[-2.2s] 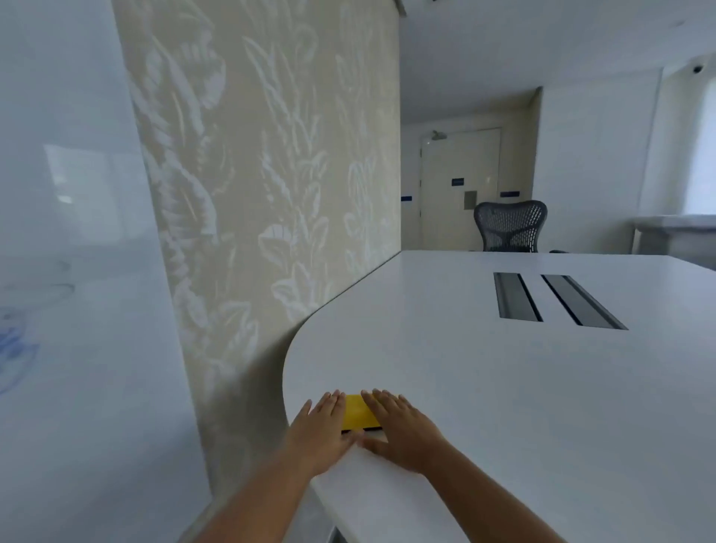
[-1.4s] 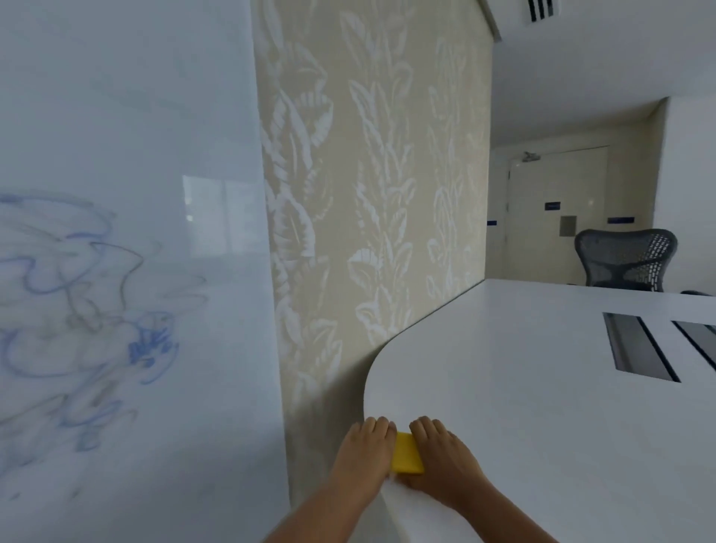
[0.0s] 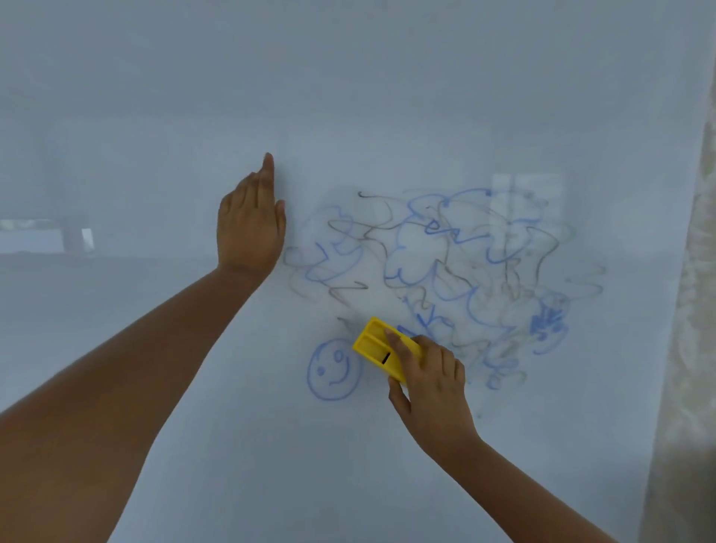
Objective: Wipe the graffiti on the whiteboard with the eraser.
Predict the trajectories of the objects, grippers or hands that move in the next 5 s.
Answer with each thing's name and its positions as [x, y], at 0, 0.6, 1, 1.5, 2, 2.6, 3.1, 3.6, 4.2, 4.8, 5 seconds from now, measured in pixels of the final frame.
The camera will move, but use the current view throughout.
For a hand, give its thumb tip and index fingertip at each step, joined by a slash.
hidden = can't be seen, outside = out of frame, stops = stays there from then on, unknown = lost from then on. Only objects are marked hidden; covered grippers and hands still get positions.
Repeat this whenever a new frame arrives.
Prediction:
yellow whiteboard eraser: [396, 356] [356, 407] [329, 409] [340, 432] [333, 398] [332, 413] [336, 349] [375, 322] [358, 315] [361, 316] [325, 363]
left hand: [276, 200]/[266, 161] [259, 231]/[264, 196] [258, 231]/[262, 196] [255, 232]/[262, 196] [255, 233]/[262, 196] stops
right hand: [396, 378]/[395, 332] [352, 443]/[347, 390] [317, 452]/[321, 385] [333, 472]/[328, 407] [327, 441]/[322, 378] [330, 456]/[318, 389] [320, 374]/[332, 322] [356, 346]/[374, 296] [334, 339]/[357, 288] [340, 345]/[355, 292] [316, 400]/[315, 338]

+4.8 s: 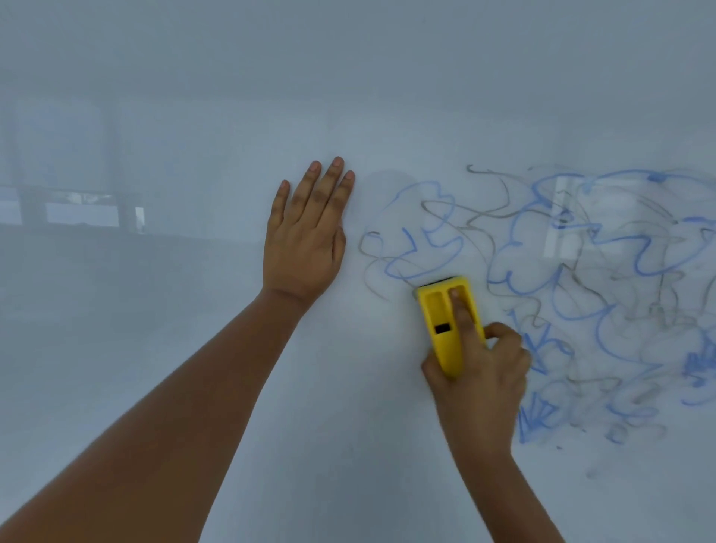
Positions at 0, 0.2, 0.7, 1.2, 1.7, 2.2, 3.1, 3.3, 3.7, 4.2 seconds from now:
yellow whiteboard eraser: [453, 328] [399, 383] [395, 333] [386, 313] [380, 296] [377, 275] [469, 207] [418, 236] [484, 190] [502, 213]
left hand: [329, 215]/[341, 169] [327, 217]/[341, 169] [326, 218]/[340, 169] [325, 220]/[339, 171] [323, 223]/[340, 172] stops
right hand: [419, 362]/[449, 296] [384, 427]/[391, 350] [385, 373]/[392, 298] [376, 354]/[383, 279] [371, 338]/[377, 263] [369, 314]/[375, 241] [445, 244]/[471, 170] [405, 276]/[418, 203] [458, 226]/[484, 146] [474, 249]/[502, 170]

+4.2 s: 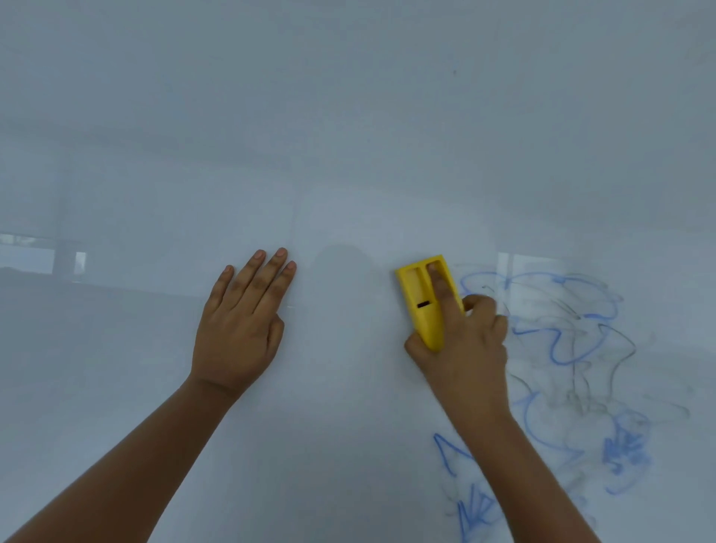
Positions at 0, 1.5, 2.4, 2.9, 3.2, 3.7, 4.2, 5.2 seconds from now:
yellow whiteboard eraser: [434, 303] [438, 368] [489, 413] [495, 459] [532, 504] [534, 542] outside [643, 498]
left hand: [263, 303]/[284, 258] [323, 320]/[333, 281] [323, 320]/[332, 281] [321, 321]/[330, 281] [322, 321]/[332, 282] [321, 321]/[330, 281] [319, 321]/[328, 281] [320, 324]/[324, 286]
right hand: [411, 335]/[433, 266] [418, 408]/[435, 329] [452, 443]/[474, 380] [455, 497]/[483, 408] [489, 528]/[522, 436] outside/[513, 482] outside/[566, 473] [599, 495]/[662, 446]

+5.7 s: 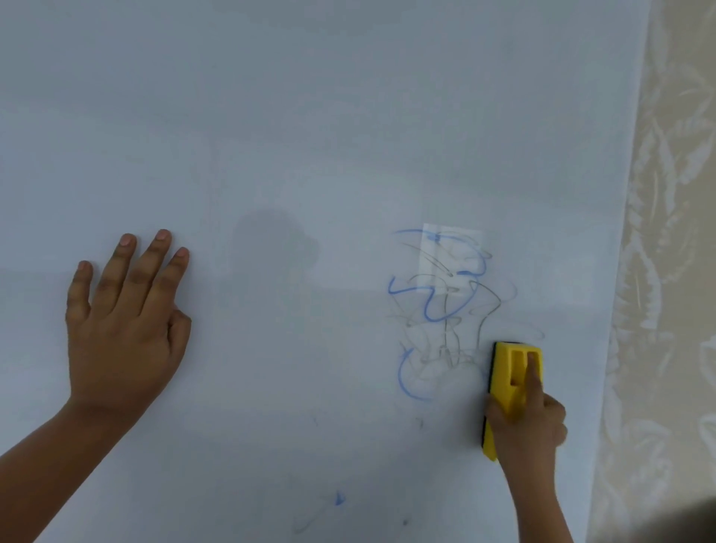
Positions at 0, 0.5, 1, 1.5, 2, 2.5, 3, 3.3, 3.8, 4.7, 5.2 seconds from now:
yellow whiteboard eraser: [514, 396] [525, 371] [495, 331] [474, 279] [432, 259] [430, 254] [455, 293] [459, 385] [520, 399] [352, 429] [446, 446]
right hand: [489, 399]/[533, 356] [499, 370]/[546, 331] [471, 343]/[509, 293] [456, 296]/[484, 238] [421, 287]/[439, 221] [421, 286]/[432, 221] [444, 324]/[461, 270] [449, 405]/[457, 358] [499, 411]/[525, 368] [350, 450]/[341, 406] [418, 467]/[441, 406]

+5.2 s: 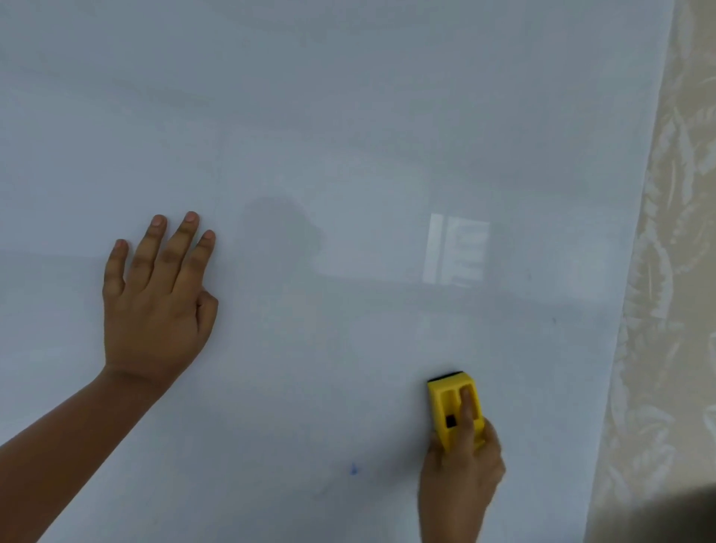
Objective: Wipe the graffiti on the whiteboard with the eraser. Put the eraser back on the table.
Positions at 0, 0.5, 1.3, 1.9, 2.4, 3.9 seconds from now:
yellow whiteboard eraser: [459, 421] [420, 499] [512, 406] [294, 338] [322, 413] outside
left hand: [189, 274]/[194, 229] [189, 273]/[193, 225] [191, 276]/[197, 227] [210, 273]/[191, 226] [317, 440]/[328, 358] outside
right hand: [430, 441]/[455, 384] [617, 515]/[670, 483] [494, 420]/[526, 369] [287, 378]/[290, 314] [334, 442]/[294, 403] outside

